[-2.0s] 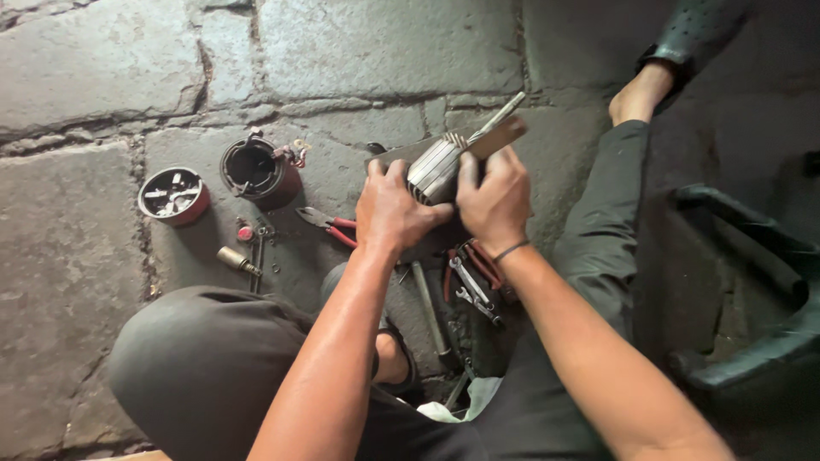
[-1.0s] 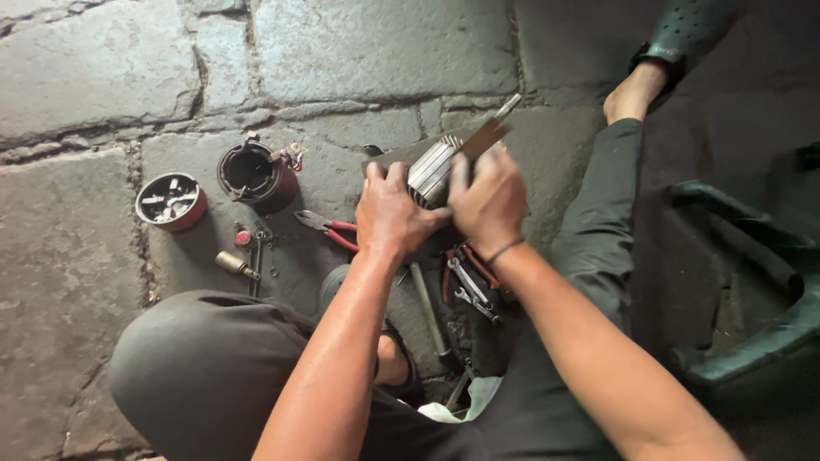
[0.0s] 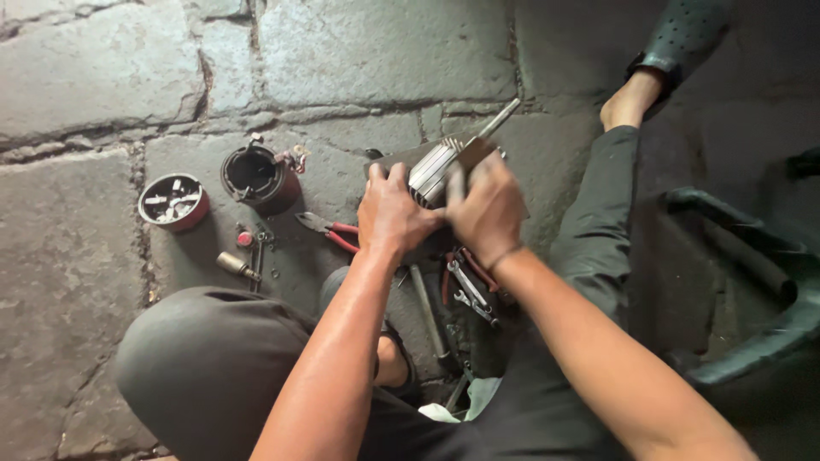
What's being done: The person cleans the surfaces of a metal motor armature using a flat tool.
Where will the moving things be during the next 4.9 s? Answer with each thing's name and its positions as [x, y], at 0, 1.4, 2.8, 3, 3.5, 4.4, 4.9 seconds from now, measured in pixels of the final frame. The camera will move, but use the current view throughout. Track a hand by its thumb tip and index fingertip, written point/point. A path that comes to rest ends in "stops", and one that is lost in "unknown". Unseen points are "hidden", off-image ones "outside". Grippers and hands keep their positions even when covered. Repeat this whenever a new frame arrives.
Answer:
flat metal scraper blade: [474, 154] [507, 163] [501, 148] [474, 165] [491, 176] [506, 155] [511, 152]
left hand: [444, 206]/[405, 176] [444, 218]/[393, 174] stops
right hand: [446, 176]/[457, 174] [472, 173]/[476, 181] [456, 166]/[466, 172] [457, 168]/[467, 172] [465, 173]/[474, 172] [456, 175]/[465, 184] [457, 174]/[467, 185]

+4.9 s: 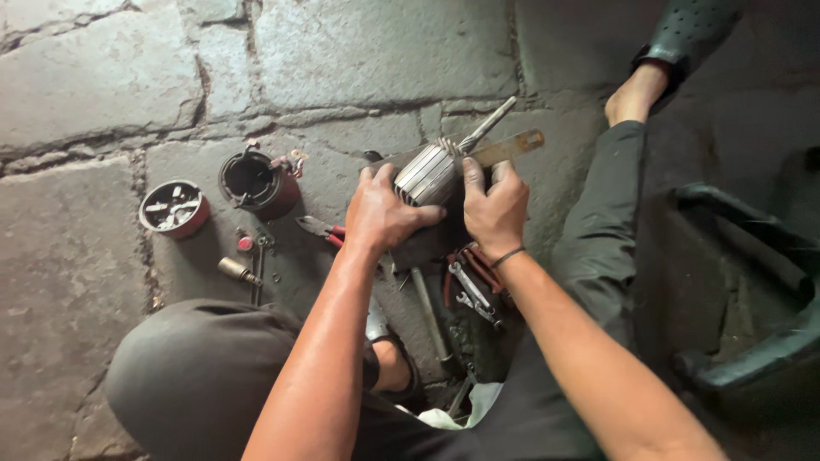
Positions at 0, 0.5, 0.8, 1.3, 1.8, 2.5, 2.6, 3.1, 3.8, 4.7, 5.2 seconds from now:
flat metal scraper blade: [507, 149] [500, 147] [468, 168] [466, 165] [463, 163] [487, 147] [454, 168] [474, 168] [469, 165] [512, 150] [491, 166]
right hand: [452, 172]/[464, 183] [451, 170]/[463, 179] [442, 177]/[455, 181] [443, 173]/[454, 174] [442, 175]/[452, 175] [438, 176]/[449, 176] [437, 176]/[451, 176] [444, 180]/[460, 193] [440, 178]/[453, 186] [474, 165]/[482, 172] [453, 178]/[460, 179]

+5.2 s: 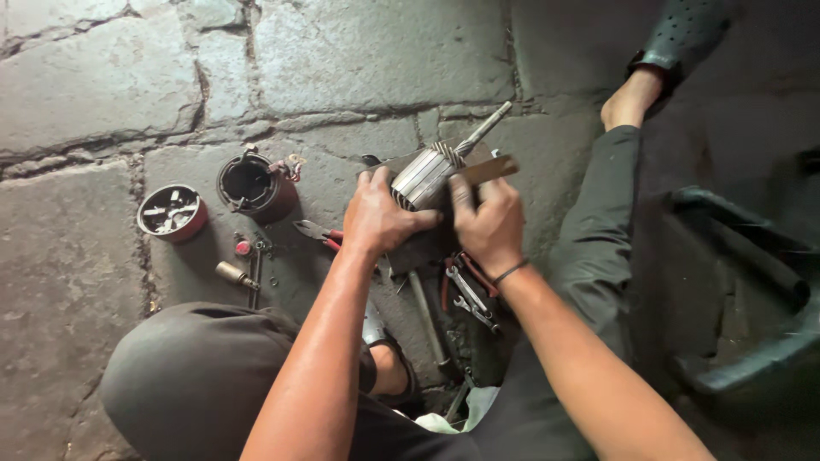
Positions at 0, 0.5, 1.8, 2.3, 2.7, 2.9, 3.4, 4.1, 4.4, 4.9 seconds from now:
flat metal scraper blade: [487, 170] [478, 168] [496, 148] [485, 148] [471, 158] [469, 158] [483, 141] [479, 150] [477, 154] [490, 154]
right hand: [449, 182]/[457, 182] [439, 184]/[454, 183] [459, 165]/[466, 170] [446, 167]/[456, 171] [450, 167]/[457, 170] [453, 164]/[459, 168] [451, 159]/[460, 164] [452, 159]/[468, 172] [442, 177]/[451, 176] [453, 174]/[459, 178]

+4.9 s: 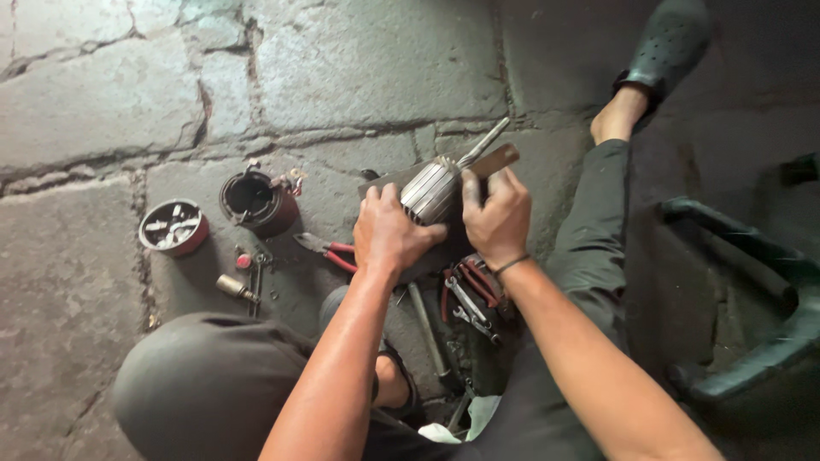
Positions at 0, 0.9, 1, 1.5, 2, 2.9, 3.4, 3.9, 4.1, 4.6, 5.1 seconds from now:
flat metal scraper blade: [491, 163] [497, 172] [493, 172] [480, 171] [477, 170] [448, 193] [449, 192] [444, 205] [444, 204] [454, 184] [486, 174]
right hand: [456, 183]/[461, 186] [467, 177]/[470, 181] [461, 181]/[462, 183] [455, 188]/[454, 183] [446, 186]/[453, 187] [443, 184]/[453, 184] [446, 184]/[456, 189] [440, 192]/[450, 198] [438, 199]/[443, 198] [440, 192]/[450, 200] [448, 173]/[460, 172]

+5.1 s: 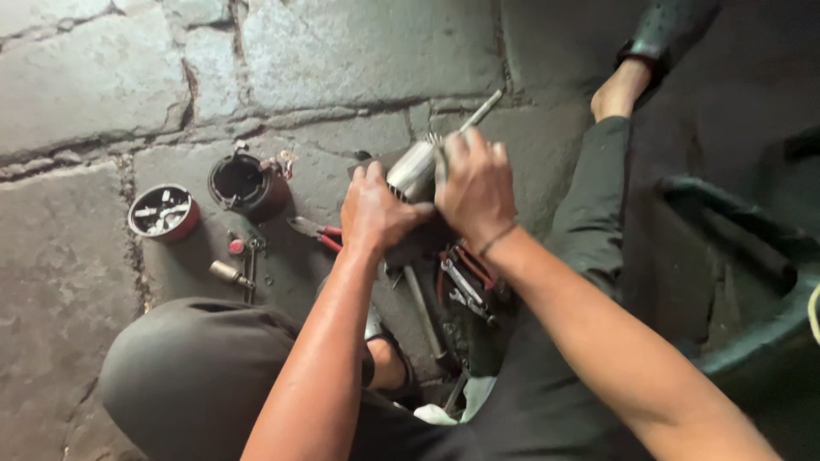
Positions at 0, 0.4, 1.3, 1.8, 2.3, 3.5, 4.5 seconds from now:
flat metal scraper blade: [477, 155] [501, 147] [482, 153] [473, 259] [429, 238] [415, 248] [415, 248]
small folded sandpaper piece: hidden hidden hidden [472, 203] [472, 203] [507, 190] [435, 152]
left hand: [430, 212]/[381, 177] [433, 210]/[380, 172] [432, 209]/[382, 166] [420, 190]/[369, 161] [415, 182]/[383, 173] [441, 213]/[396, 176] [431, 211]/[391, 172]
right hand: [440, 155]/[452, 154] [468, 154]/[474, 163] [464, 160]/[469, 165] [445, 275]/[450, 272] [416, 257]/[433, 270] [500, 189]/[496, 187] [455, 219]/[428, 163]

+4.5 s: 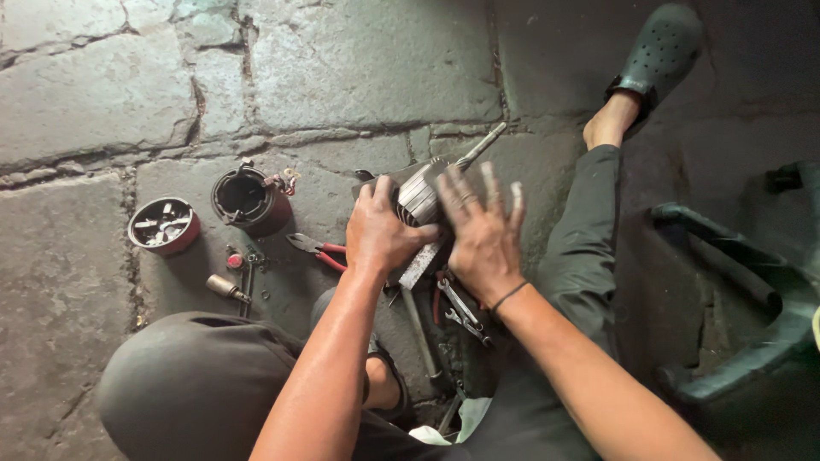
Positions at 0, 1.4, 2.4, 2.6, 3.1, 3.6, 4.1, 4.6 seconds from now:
small folded sandpaper piece: [437, 173] [413, 203] [432, 190] [420, 206] [431, 201] [438, 186] [440, 186] [448, 178]

